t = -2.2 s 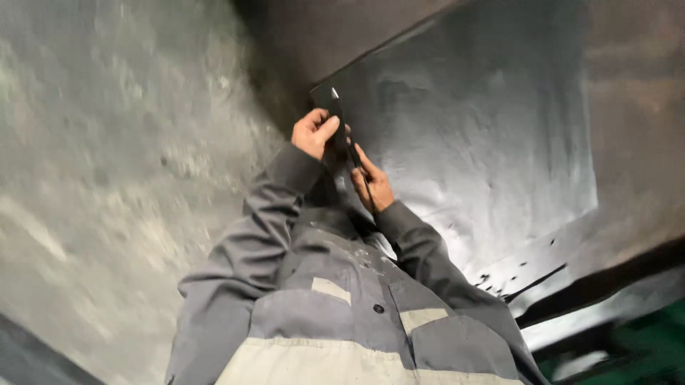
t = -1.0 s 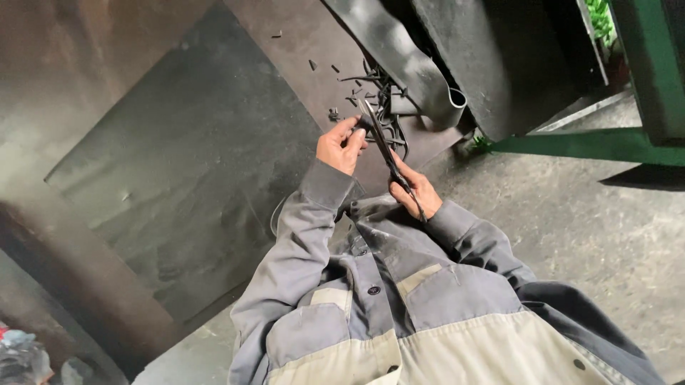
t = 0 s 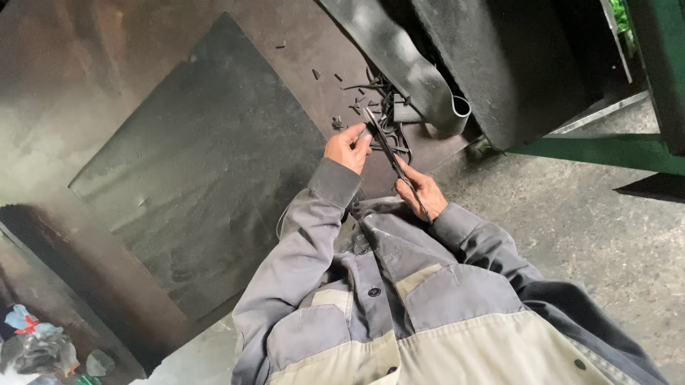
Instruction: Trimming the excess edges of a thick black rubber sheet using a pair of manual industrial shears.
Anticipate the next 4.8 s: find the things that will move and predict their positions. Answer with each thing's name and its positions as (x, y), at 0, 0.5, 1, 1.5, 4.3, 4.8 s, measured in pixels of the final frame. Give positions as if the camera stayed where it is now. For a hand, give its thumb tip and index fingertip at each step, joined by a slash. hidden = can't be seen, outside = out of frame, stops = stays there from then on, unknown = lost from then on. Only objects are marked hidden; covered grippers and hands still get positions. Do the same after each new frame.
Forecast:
large metal shears: (391, 158) (398, 147) (371, 161) (261, 351) hidden hidden
long black rubber strip: (365, 134) (370, 130) (258, 240) (216, 314) (80, 308) (118, 279)
left hand: (369, 136)/(364, 125) (371, 133)/(368, 123) (288, 173)/(278, 169) (186, 366)/(176, 366) (155, 360)/(163, 358) (152, 365)/(160, 363)
right hand: (396, 185)/(395, 156) (399, 177)/(402, 153) (396, 163)/(390, 134) (239, 263)/(232, 275) (11, 246)/(26, 244) unknown

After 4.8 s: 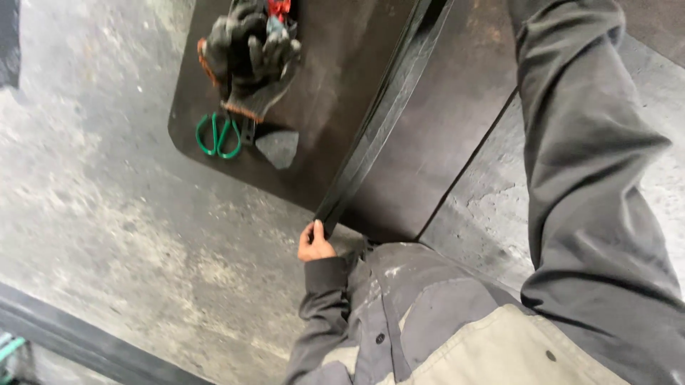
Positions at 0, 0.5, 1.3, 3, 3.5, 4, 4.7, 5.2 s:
long black rubber strip: (387, 112) (391, 92) (403, 62) hidden hidden hidden hidden hidden
left hand: (317, 222)/(315, 223) (310, 228)/(308, 228) (315, 222)/(314, 222) (484, 296)/(486, 295) (492, 310)/(489, 306) (491, 339)/(489, 327) (582, 309)/(570, 301) (610, 318)/(591, 309)

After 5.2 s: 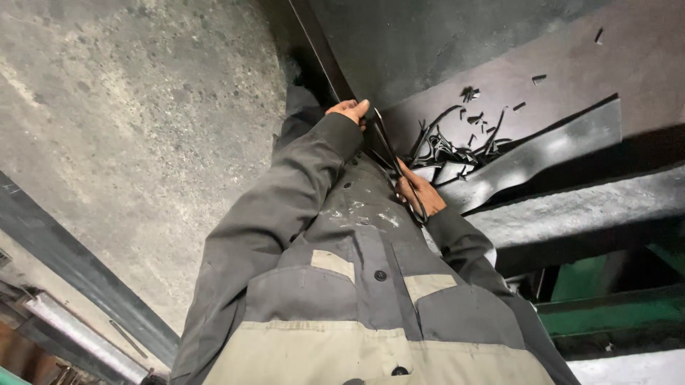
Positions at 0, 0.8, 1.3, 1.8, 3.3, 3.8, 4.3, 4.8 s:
large metal shears: (394, 158) (385, 137) (382, 134) (381, 136) (369, 112) (356, 82) (353, 80) (342, 42)
long black rubber strip: (369, 115) (368, 123) (365, 122) (366, 122) (360, 112) (361, 103) (358, 102) (351, 73)
left hand: (365, 101)/(358, 101) (359, 106)/(361, 109) (358, 107)/(359, 110) (360, 108)/(361, 110) (354, 90)/(354, 98) (345, 76)/(351, 83) (344, 71)/(345, 82) (331, 41)/(335, 50)
right hand: (399, 178)/(397, 156) (386, 156)/(385, 133) (384, 152)/(382, 131) (378, 155)/(380, 130) (370, 133)/(372, 101) (357, 110)/(360, 72) (360, 110)/(360, 74) (342, 81)/(346, 36)

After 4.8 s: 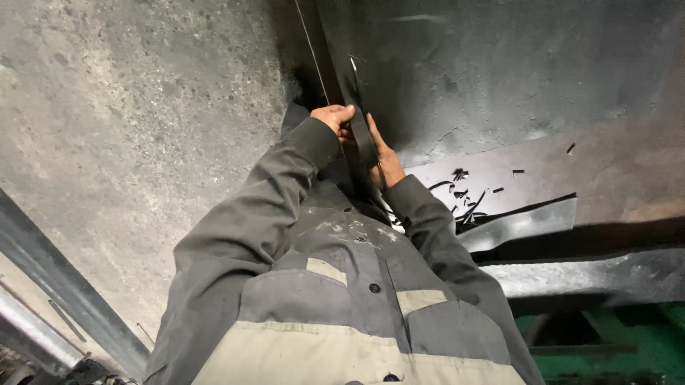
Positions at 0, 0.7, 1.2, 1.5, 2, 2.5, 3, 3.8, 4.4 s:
large metal shears: (365, 121) (362, 127) (358, 90) (356, 91) (355, 98) (345, 57) (343, 65) (336, 12) (337, 15)
long black rubber strip: (364, 139) (372, 127) (367, 120) (365, 121) (377, 119) (384, 101) (358, 98) (336, 45) (341, 45)
left hand: (351, 108)/(353, 115) (344, 77)/(344, 84) (348, 84)/(350, 91) (346, 85)/(348, 95) (335, 44)/(337, 54) (336, 50)/(338, 60) (327, 9)/(328, 17) outside outside
right hand: (358, 154)/(369, 117) (358, 144)/(366, 117) (349, 120)/(358, 84) (350, 116)/(361, 84) (351, 117)/(358, 85) (340, 81)/(345, 41) (340, 86)/(349, 50) (324, 41)/(330, 15) (330, 52)/(339, 26)

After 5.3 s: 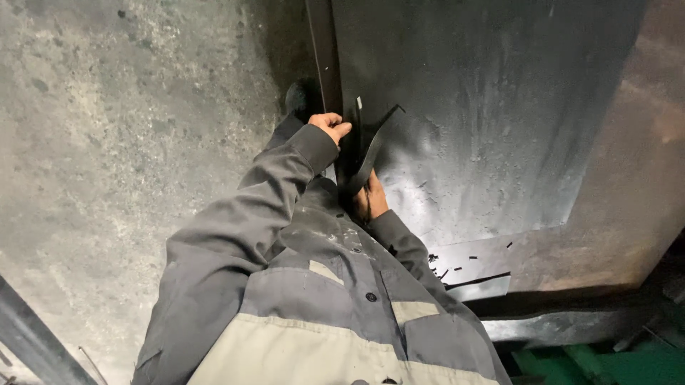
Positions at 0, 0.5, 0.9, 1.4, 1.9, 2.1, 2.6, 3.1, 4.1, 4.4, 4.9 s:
large metal shears: (362, 155) (360, 126) (356, 122) (377, 120) (362, 84) (356, 82) (358, 62) (356, 38) outside outside outside
long black rubber strip: (358, 180) (356, 169) (351, 164) (344, 153) (341, 141) (340, 132) (348, 119) (341, 91) (337, 52) (332, 54) (332, 41)
left hand: (349, 126)/(348, 126) (348, 87)/(342, 88) (345, 83)/(339, 85) (346, 88)/(340, 93) (339, 33)/(339, 39) (338, 41)/(334, 46) (340, 41)/(338, 48) outside/(338, 1) outside outside outside
right hand: (356, 178)/(359, 157) (354, 149)/(364, 124) (348, 144)/(362, 120) (363, 125)/(375, 91) (350, 114)/(363, 88) (348, 113)/(359, 84) (355, 102)/(370, 67) (348, 78)/(360, 53) (349, 14)/outside (342, 20)/outside (328, 38)/(354, 9)

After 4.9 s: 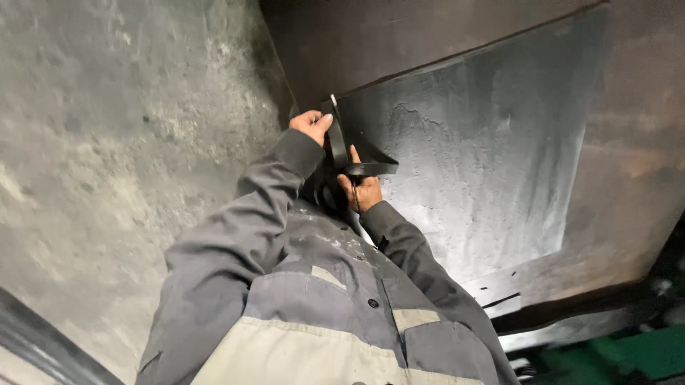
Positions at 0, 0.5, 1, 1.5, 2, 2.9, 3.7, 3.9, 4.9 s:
large metal shears: (345, 152) (403, 233) (430, 346) (437, 342) (440, 361) (432, 333) (452, 305) stops
long black rubber strip: (340, 171) (408, 248) (476, 377) (474, 368) (469, 373) (466, 364) (468, 374) (428, 375) (409, 160)
left hand: (331, 117)/(328, 122) (413, 175)/(413, 177) (535, 368)/(529, 357) (475, 374)/(474, 362) (471, 380)/(469, 369) (472, 370)/(473, 361) outside outside (192, 93)/(187, 81)
right hand: (339, 179)/(354, 149) (391, 257)/(430, 251) (425, 362)/(450, 370) (430, 375)/(439, 361) outside/(450, 377) (433, 355)/(445, 352) (450, 343)/(424, 308) (448, 341)/(442, 302) (553, 222)/(547, 202)

